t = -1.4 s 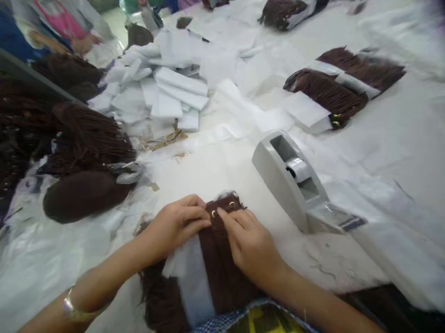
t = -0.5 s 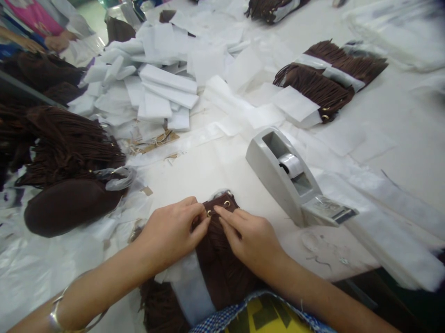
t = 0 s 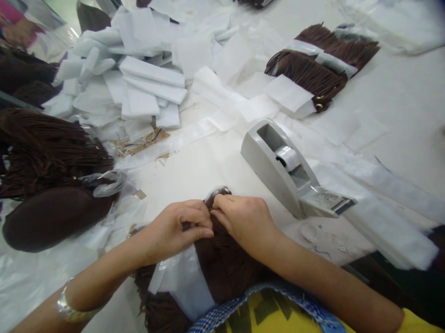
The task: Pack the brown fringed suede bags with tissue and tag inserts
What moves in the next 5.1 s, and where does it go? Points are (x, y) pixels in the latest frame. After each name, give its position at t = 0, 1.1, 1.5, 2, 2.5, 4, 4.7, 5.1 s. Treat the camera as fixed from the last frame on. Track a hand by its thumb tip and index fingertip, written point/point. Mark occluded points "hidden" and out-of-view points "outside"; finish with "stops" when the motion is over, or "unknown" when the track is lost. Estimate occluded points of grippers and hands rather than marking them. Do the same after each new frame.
brown fringed suede bag with white tissue band: (197, 264) (194, 267) (191, 271) (190, 280) (190, 272) (190, 269) (188, 283) (193, 268)
left hand: (213, 231)/(208, 238) (202, 311)/(213, 292) (203, 311)/(211, 294) outside/(191, 325) (95, 325)/(117, 305) unknown
right hand: (215, 212)/(219, 212) (232, 224)/(220, 218) (250, 213)/(243, 209) (245, 250)/(239, 242) (215, 293)/(208, 285) (220, 287)/(209, 282) stops

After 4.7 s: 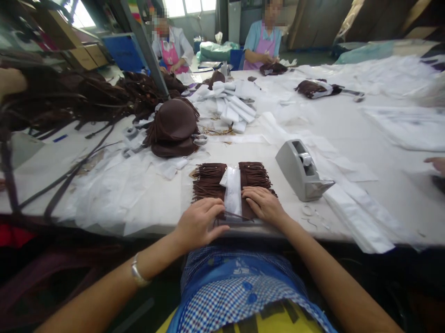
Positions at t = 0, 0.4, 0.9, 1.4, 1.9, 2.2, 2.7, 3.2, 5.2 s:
brown fringed suede bag with white tissue band: (232, 191) (232, 191) (232, 191) (231, 193) (231, 193) (232, 193) (231, 193) (231, 192) (342, 116)
left hand: (221, 222)/(222, 208) (192, 210)/(197, 213) (214, 217)/(222, 201) (189, 205)/(195, 193) (188, 199)/(195, 197) (204, 181)/(212, 179) (202, 175)/(211, 172) (201, 180)/(209, 172) (222, 179)/(227, 174)
right hand: (247, 199)/(241, 197) (247, 200)/(241, 197) (273, 198)/(270, 197) (277, 193)/(272, 192) (287, 193)/(275, 191) (255, 178)/(252, 176) (265, 165)/(260, 165) (258, 168)/(250, 167) (392, 101)/(360, 112)

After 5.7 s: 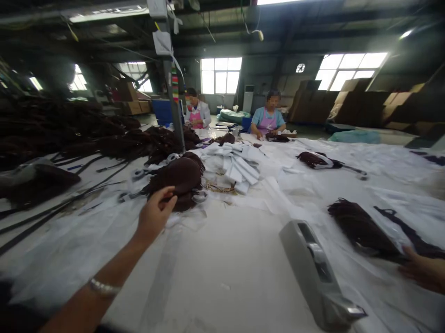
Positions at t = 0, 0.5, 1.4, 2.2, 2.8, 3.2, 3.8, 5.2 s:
brown fringed suede bag with white tissue band: (368, 240) (387, 252) stops
brown fringed suede bag: (178, 174) (174, 151) (209, 316) (215, 287) (215, 292) (217, 290) (217, 291) (212, 285)
left hand: (178, 196)/(174, 188) (166, 135)/(163, 135) (184, 331)/(180, 287) (178, 319)/(176, 295) (173, 324)/(175, 286) (176, 321)/(175, 303) (176, 332)/(175, 293) (174, 317)/(174, 289)

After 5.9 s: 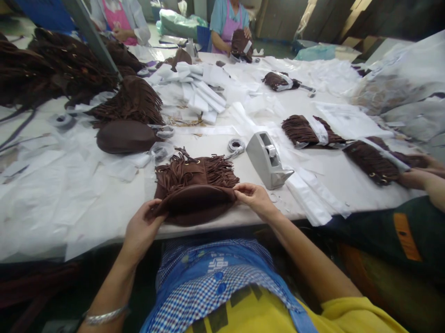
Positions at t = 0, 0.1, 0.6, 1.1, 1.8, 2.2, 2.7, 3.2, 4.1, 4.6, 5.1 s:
left hand: (170, 212)/(164, 202) (168, 211)/(163, 202) (168, 213)/(165, 203) (163, 215)/(165, 207) (179, 205)/(180, 201) (191, 215)/(197, 202) (195, 211)/(200, 209) (197, 216)/(202, 209) (200, 226)/(205, 218) (170, 171)/(165, 156) (187, 183)/(198, 176)
right hand: (231, 194)/(230, 192) (234, 195)/(234, 192) (231, 203)/(232, 196) (236, 199)/(237, 203) (232, 197)/(231, 195) (232, 196)/(230, 194) (214, 213)/(207, 211) (213, 211)/(207, 206) (163, 235)/(152, 228) (190, 194)/(186, 201) (201, 187)/(197, 199)

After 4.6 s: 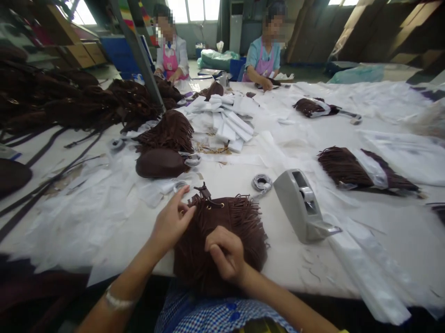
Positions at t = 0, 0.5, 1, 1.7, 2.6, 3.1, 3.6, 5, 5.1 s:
brown fringed suede bag: (221, 242) (225, 243) (223, 226) (221, 226) (221, 221) (218, 222) (215, 217) stops
left hand: (193, 210)/(190, 192) (208, 223)/(220, 217) (210, 224)/(221, 216) (210, 214)/(213, 206) (212, 202)/(208, 185) (212, 203)/(218, 199) (227, 193)/(229, 199) (239, 193)/(239, 196) (235, 196)/(233, 198)
right hand: (211, 251)/(206, 257) (224, 244)/(218, 256) (246, 208)/(235, 201) (238, 204)/(235, 203) (248, 200)/(245, 193) (220, 221)/(216, 204) (243, 205)/(236, 202) (245, 211)/(238, 208) (245, 211)/(238, 209)

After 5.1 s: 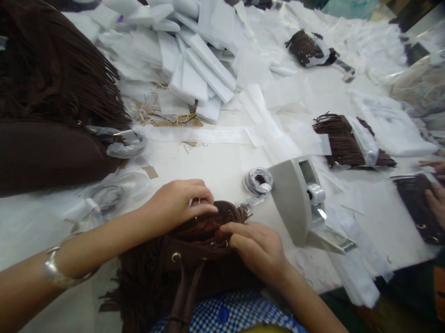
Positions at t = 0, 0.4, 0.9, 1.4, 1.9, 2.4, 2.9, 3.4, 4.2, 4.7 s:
brown fringed suede bag: (186, 268) (187, 269) (192, 271) (188, 295) (188, 289) (186, 303) (191, 294) (189, 282) outside (192, 329)
small white tissue piece: hidden hidden hidden hidden hidden hidden hidden (170, 99) (208, 294) (186, 306)
left hand: (215, 209)/(213, 209) (206, 211)/(203, 212) (173, 209)/(184, 203) (184, 285)/(200, 269) (139, 290)/(140, 278) (183, 277)/(199, 266) (196, 282)/(201, 252) (188, 280)/(199, 247) (184, 291)/(192, 290) outside/(162, 295)
right hand: (235, 241)/(224, 241) (240, 253)/(231, 255) (237, 223)/(229, 210) (204, 267)/(198, 238) (193, 261)/(182, 226) (205, 269)/(175, 259) (176, 132)/(168, 118) (166, 89)/(171, 100) (200, 287)/(201, 275) (187, 310)/(190, 269)

